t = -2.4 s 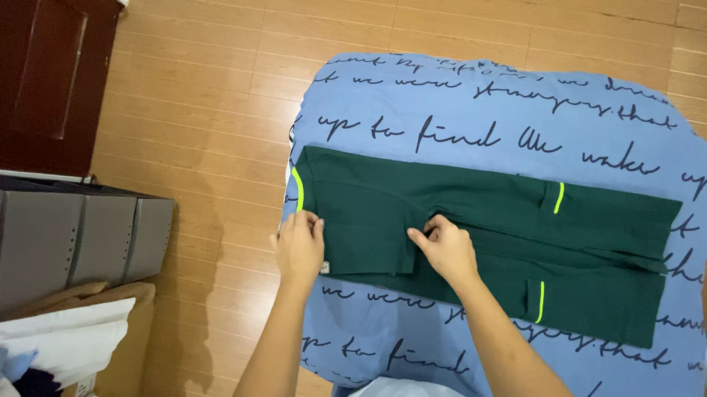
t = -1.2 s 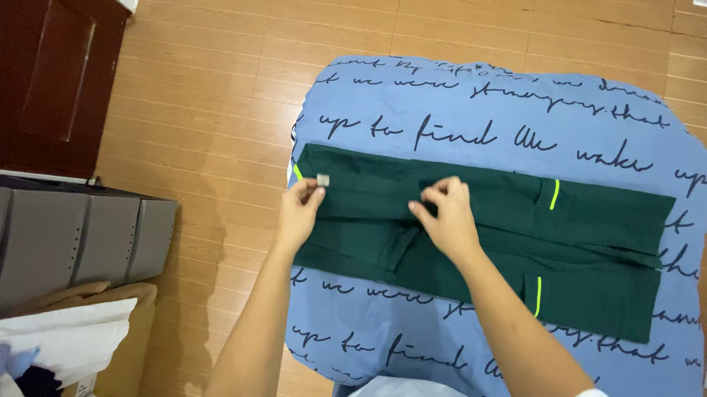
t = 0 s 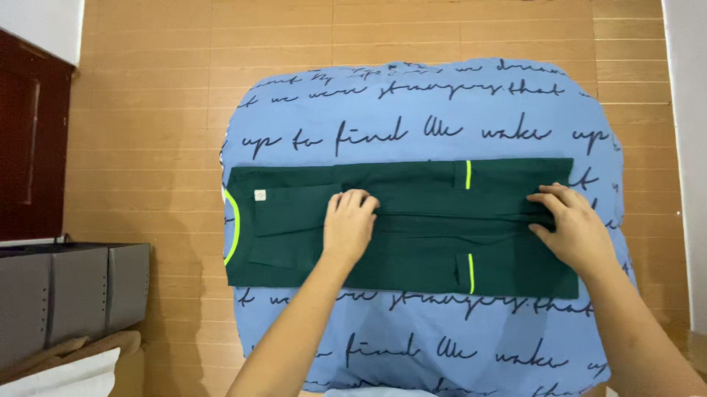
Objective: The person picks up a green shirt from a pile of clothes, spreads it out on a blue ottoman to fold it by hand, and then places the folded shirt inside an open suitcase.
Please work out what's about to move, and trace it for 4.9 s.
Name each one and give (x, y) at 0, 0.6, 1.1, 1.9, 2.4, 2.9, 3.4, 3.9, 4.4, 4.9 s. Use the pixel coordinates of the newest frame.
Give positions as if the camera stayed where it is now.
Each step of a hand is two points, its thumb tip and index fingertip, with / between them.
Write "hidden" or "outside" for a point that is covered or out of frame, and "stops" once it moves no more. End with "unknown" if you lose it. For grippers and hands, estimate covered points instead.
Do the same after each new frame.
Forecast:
dark green shirt with neon trim: (400, 227) (394, 222) (392, 230) (380, 229) (376, 230) (376, 232) (371, 229) (363, 229) (379, 227) (401, 227)
left hand: (374, 218)/(376, 203) (367, 213)/(368, 208) (413, 207)/(399, 166) (422, 217)/(419, 180) (423, 217)/(420, 184) (422, 217)/(415, 189) (431, 233)/(423, 227) (416, 233)/(430, 207) (441, 232)/(445, 202) (461, 207)/(452, 174)
right hand: (535, 227)/(532, 197) (541, 201)/(525, 187) (450, 199)/(446, 164) (526, 215)/(531, 205) (522, 213)/(548, 190) (523, 214)/(533, 201) (457, 232)/(473, 218) (504, 211)/(528, 212) (522, 203)/(528, 196) (552, 193)/(544, 193)

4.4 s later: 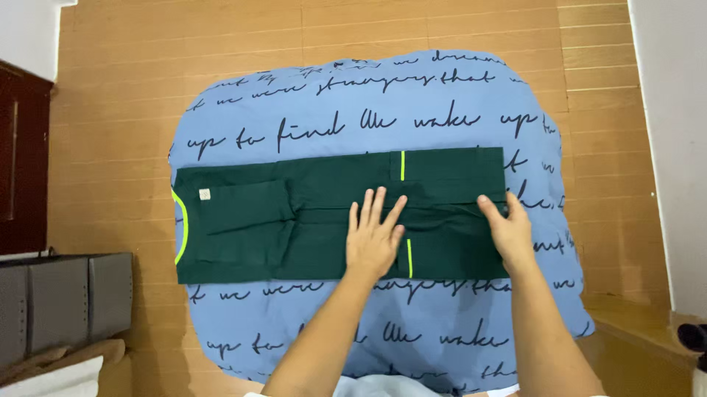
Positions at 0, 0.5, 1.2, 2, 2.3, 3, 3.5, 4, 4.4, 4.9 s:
dark green shirt with neon trim: (340, 218) (364, 218) (338, 221) (325, 225) (323, 224) (316, 223) (311, 218) (312, 221) (311, 219) (318, 222)
left hand: (401, 225)/(405, 196) (423, 201)/(414, 167) (407, 206)/(405, 171) (366, 196)/(369, 206) (360, 199)/(360, 199) (376, 201)/(373, 192) (287, 155)/(278, 123) (406, 216)/(412, 178) (323, 161)/(316, 156) (330, 161)/(321, 161)
right hand: (481, 198)/(490, 192) (511, 189)/(506, 189) (447, 203)/(438, 202) (356, 224)/(373, 189) (412, 203)/(425, 174) (400, 208)/(412, 175) (407, 253)/(431, 262) (401, 253)/(419, 259) (413, 163)/(410, 147) (411, 155)/(416, 152)

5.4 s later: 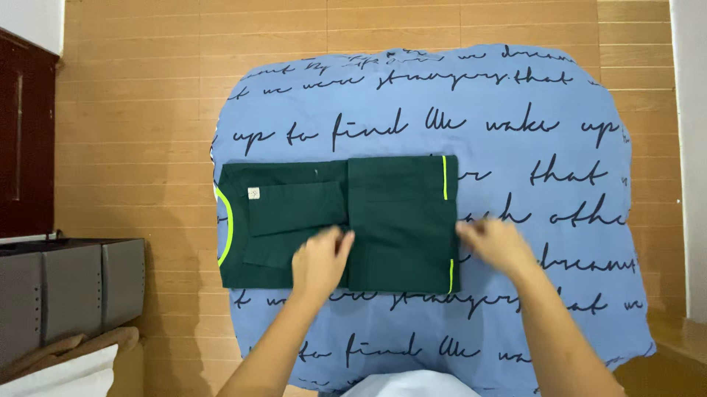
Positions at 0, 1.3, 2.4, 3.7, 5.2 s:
dark green shirt with neon trim: (340, 224) (325, 223) (334, 225) (435, 250) (434, 264)
left hand: (352, 235)/(338, 247) (310, 194)/(296, 185) (271, 162)/(265, 160) (383, 205)/(376, 201) (387, 149)/(386, 151)
right hand: (459, 229)/(471, 237) (423, 211)/(419, 211) (426, 215)/(423, 214) (537, 242)/(550, 234) (524, 254)/(538, 247)

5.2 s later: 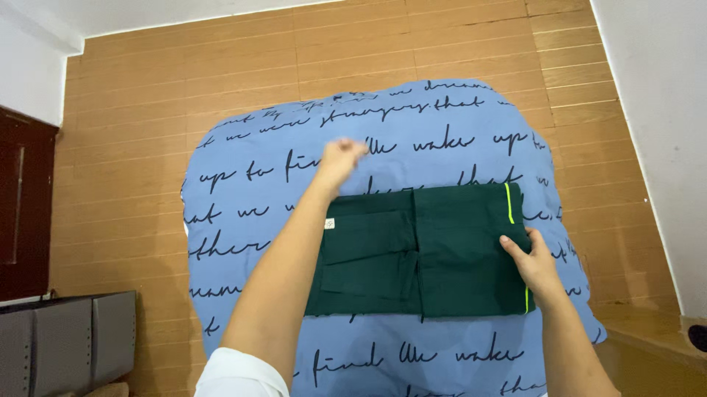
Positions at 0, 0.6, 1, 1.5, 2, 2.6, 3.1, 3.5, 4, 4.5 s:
dark green shirt with neon trim: (418, 251) (420, 243) (422, 241) (421, 257) (418, 249) (408, 245) (392, 234) (390, 237) (384, 239) (382, 241)
left hand: (365, 149)/(364, 152) (337, 159)/(340, 153) (332, 160)/(336, 167) (322, 159)/(326, 134) (318, 179)/(314, 153) (412, 249)/(415, 241) (354, 229)/(361, 222) (352, 239)/(341, 243) (337, 239)/(333, 242) (339, 266)/(328, 249)
right hand: (501, 238)/(514, 231) (508, 235)/(513, 226) (511, 234)/(512, 225) (510, 245)/(514, 234) (501, 244)/(509, 226) (451, 259)/(458, 215) (363, 261)/(367, 223) (425, 242)/(457, 222) (413, 245)/(432, 237) (406, 280)/(426, 248)

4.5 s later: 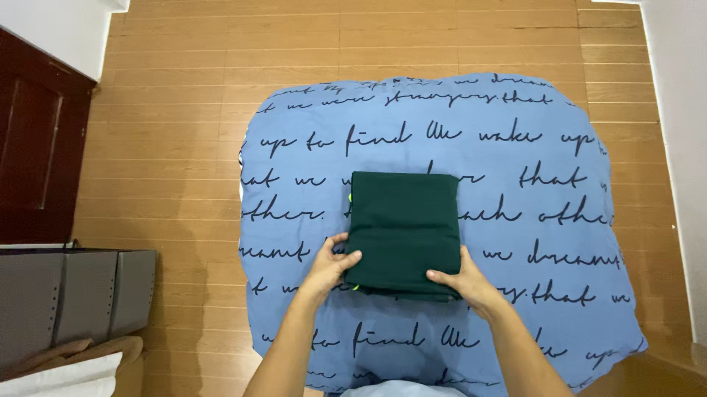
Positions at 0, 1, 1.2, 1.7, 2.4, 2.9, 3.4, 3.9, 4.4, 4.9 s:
dark green shirt with neon trim: (403, 234) (409, 242) (406, 243) (403, 239) (403, 234) (403, 237) (403, 215) (403, 249) stops
left hand: (359, 254)/(348, 237) (359, 198)/(359, 202) (356, 199)/(352, 201) (350, 222)/(346, 233) (353, 262)/(340, 261) (350, 259)/(336, 259) (303, 194)/(360, 208) (350, 245)/(334, 231) (340, 245)/(348, 248) (342, 268)/(337, 268)
right hand: (425, 275)/(446, 245) (465, 186)/(459, 188) (481, 184)/(466, 196) (445, 227)/(456, 234) (440, 272)/(447, 260) (432, 252)/(430, 240) (428, 264)/(397, 238) (464, 247)/(470, 244) (456, 264)/(466, 266) (466, 260)/(466, 256)

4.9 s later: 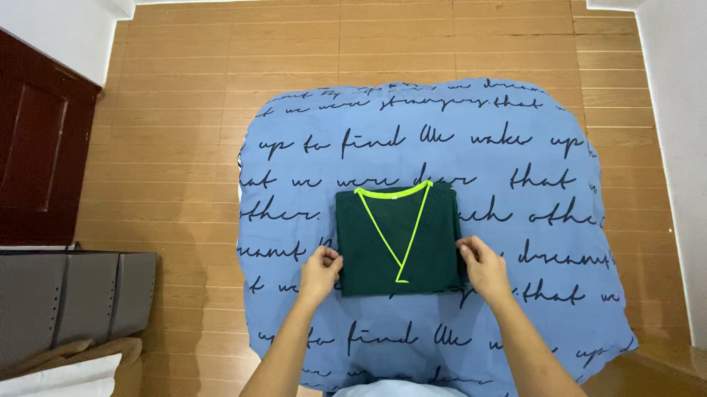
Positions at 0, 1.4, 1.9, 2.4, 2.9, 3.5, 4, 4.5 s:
dark green shirt with neon trim: (399, 240) (397, 238) (398, 240) (398, 241) (400, 246) (395, 257) (394, 257) (392, 251)
left hand: (341, 259)/(336, 260) (350, 255)/(346, 257) (345, 261)/(339, 262) (349, 260)/(341, 269) (349, 252)/(331, 246) (338, 232)/(324, 217) (345, 212)/(334, 204) (343, 245)/(338, 237)
right hand: (462, 246)/(462, 243) (458, 244)/(454, 253) (460, 249)/(464, 250) (459, 245)/(463, 246) (452, 229)/(466, 227) (450, 224)/(464, 210) (444, 215)/(455, 208) (444, 251)/(449, 249)

